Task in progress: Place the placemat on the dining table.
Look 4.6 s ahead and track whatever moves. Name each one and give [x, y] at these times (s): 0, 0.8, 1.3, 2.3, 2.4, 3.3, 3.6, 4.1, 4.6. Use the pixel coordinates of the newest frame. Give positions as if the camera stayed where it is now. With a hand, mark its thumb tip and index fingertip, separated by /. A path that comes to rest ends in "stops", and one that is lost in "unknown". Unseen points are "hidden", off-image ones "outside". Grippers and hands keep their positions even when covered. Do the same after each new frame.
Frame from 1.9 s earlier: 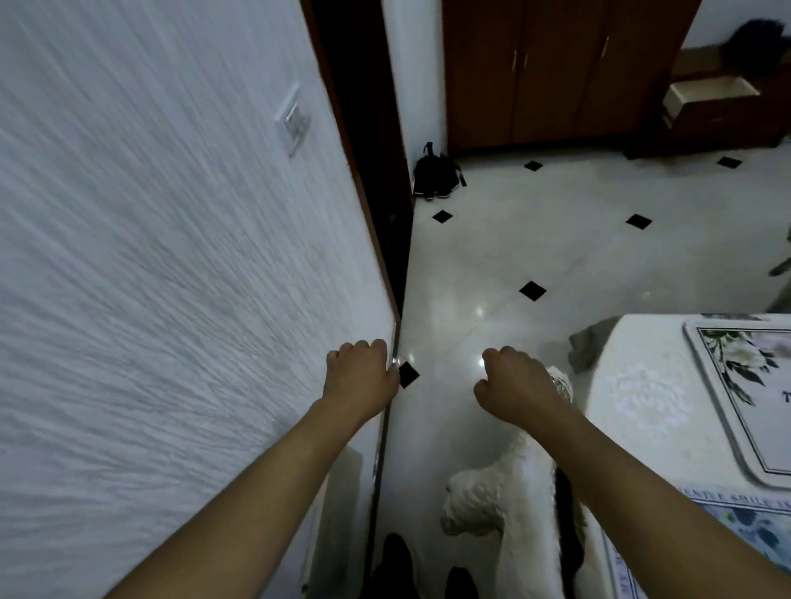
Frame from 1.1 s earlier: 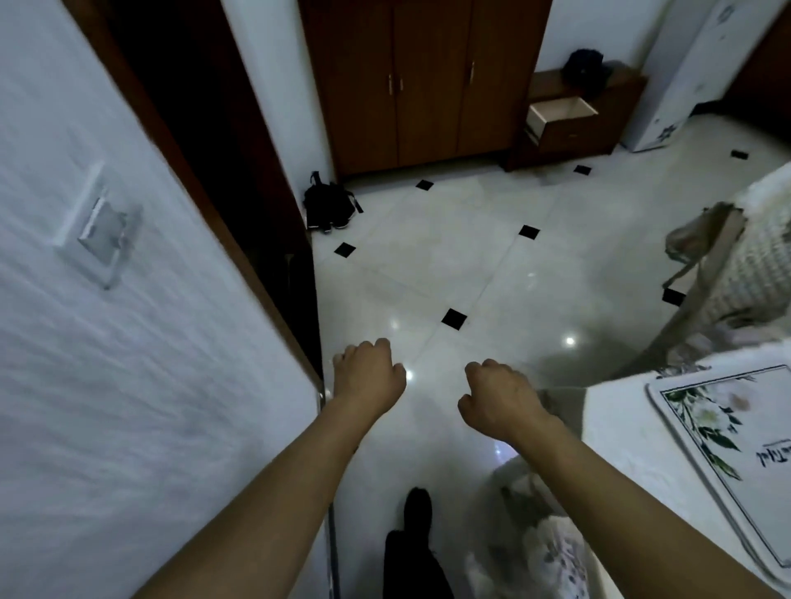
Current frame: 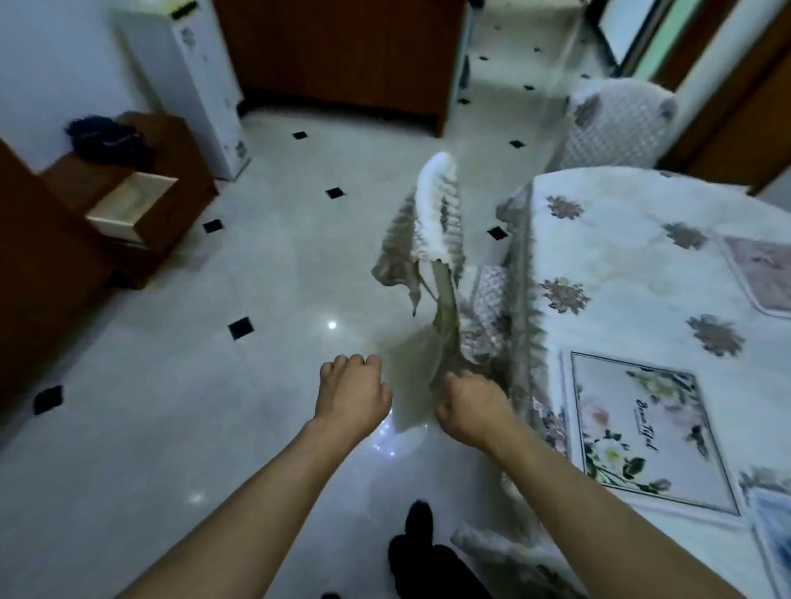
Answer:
white placemat with corner flowers and script lettering: [645, 427] [645, 427] [638, 425] [607, 255] [596, 233] [611, 206] [603, 231] [594, 252] [595, 250]
left hand: [380, 378]/[371, 376] [602, 347]/[602, 339] [616, 357]/[614, 348] [575, 196]/[567, 196] [565, 178]/[559, 178] [592, 158]/[584, 162] [589, 185]/[583, 185] [576, 209]/[571, 210] [575, 233]/[589, 233]
right hand: [442, 403]/[449, 389] [669, 464]/[676, 475] [668, 477]/[661, 494] [638, 295]/[624, 304] [626, 271]/[614, 281] [627, 235]/[610, 238] [614, 262]/[599, 268] [597, 280]/[588, 288] [572, 236]/[593, 245]

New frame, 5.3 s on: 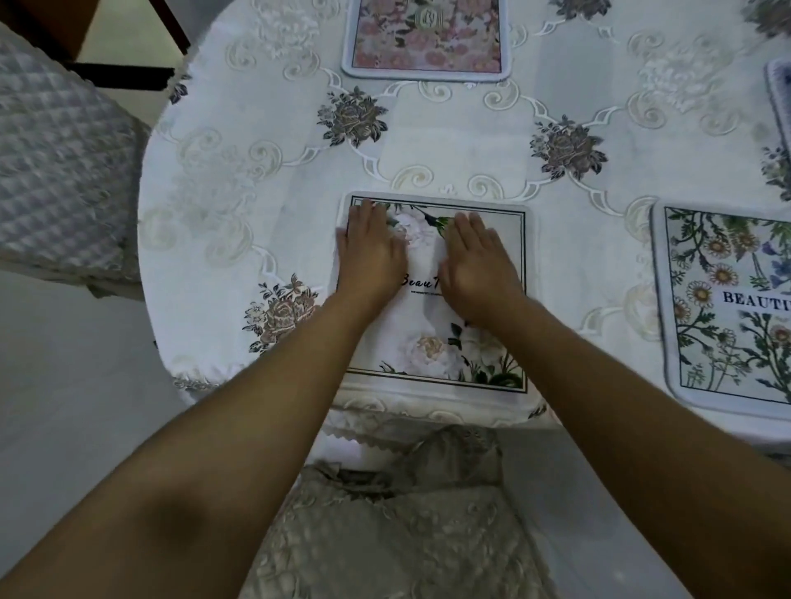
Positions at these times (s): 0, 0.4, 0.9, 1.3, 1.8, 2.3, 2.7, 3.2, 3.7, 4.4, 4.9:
wildflower placemat printed BEAUTIFUL: [739, 306] [739, 306] [739, 306] [739, 306] [739, 306] [739, 306] [739, 306] [739, 306] [741, 316] [737, 278] [553, 579]
left hand: [392, 238]/[380, 213] [384, 216]/[371, 189] [375, 337]/[347, 297] [376, 371]/[357, 345] outside/[477, 538] outside outside outside/[784, 268] [727, 302]/[685, 298] [722, 289]/[719, 300] outside
right hand: [444, 259]/[457, 223] [490, 233]/[504, 201] [494, 348]/[513, 308] [543, 408]/[550, 391] outside outside outside outside outside outside [751, 444]/[780, 470]

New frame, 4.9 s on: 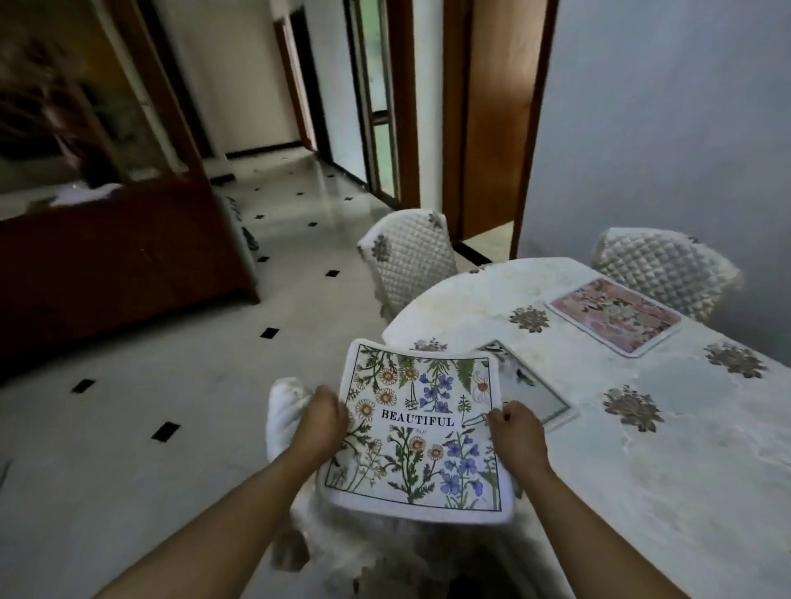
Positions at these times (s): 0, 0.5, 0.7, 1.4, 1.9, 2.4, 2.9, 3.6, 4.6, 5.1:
wildflower placemat printed BEAUTIFUL: [418, 426] [218, 403] [187, 379] [115, 295] [217, 253] [320, 217] [400, 214] [470, 263] [478, 285] [478, 287]
left hand: [339, 401]/[338, 408] [129, 396]/[132, 403] [99, 381]/[100, 389] [46, 291]/[48, 296] [177, 237]/[177, 244] [296, 197]/[295, 203] [405, 188]/[403, 193] [502, 240]/[500, 242] [506, 270]/[512, 272] [492, 289]/[514, 294]
right hand: [495, 415]/[498, 431] [285, 371]/[283, 390] [249, 346]/[251, 362] [167, 275]/[166, 281] [257, 247]/[253, 251] [353, 222]/[347, 223] [410, 235]/[400, 236] [453, 288]/[442, 285] [455, 301]/[451, 306] [470, 275]/[479, 289]

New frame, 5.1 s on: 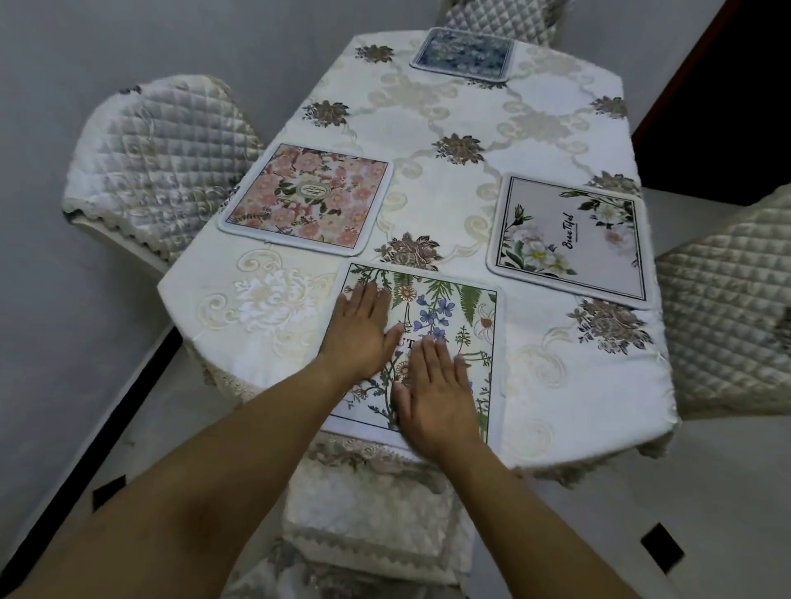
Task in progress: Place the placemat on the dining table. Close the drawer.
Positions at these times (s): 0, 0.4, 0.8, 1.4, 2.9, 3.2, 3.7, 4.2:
wildflower placemat printed BEAUTIFUL: [413, 352] [405, 355] [407, 355] [436, 336] [436, 336] hidden hidden hidden
left hand: [399, 324]/[382, 288] [400, 301]/[387, 267] [378, 297]/[367, 266] [380, 443]/[358, 387] outside outside outside outside
right hand: [402, 380]/[422, 342] [448, 328]/[463, 299] [482, 317]/[500, 289] [506, 442]/[509, 428] unknown

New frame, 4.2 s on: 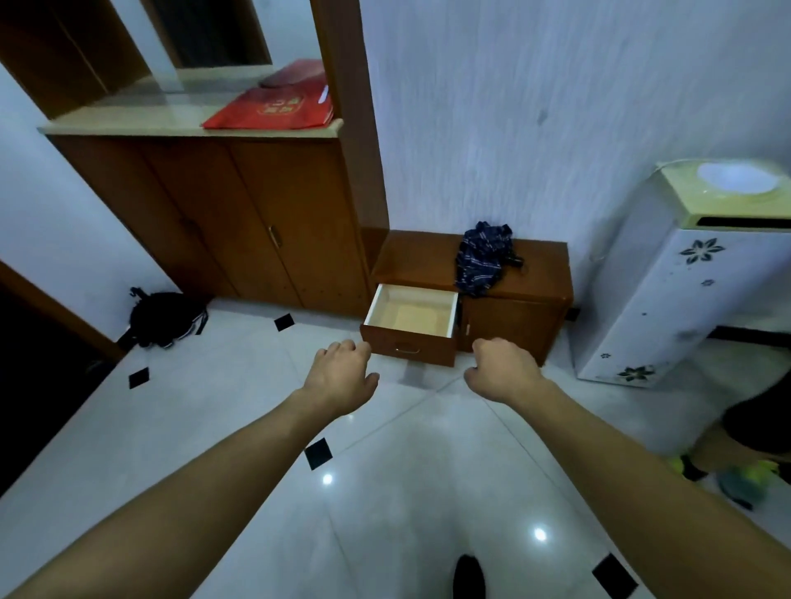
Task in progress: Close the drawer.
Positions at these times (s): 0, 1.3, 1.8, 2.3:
left hand: [378, 369]/[365, 354] [385, 311]/[380, 313] [386, 327]/[385, 334] [391, 308]/[391, 313]
right hand: [470, 369]/[479, 365] [419, 314]/[420, 317] [424, 341]/[423, 337] [429, 316]/[428, 313]

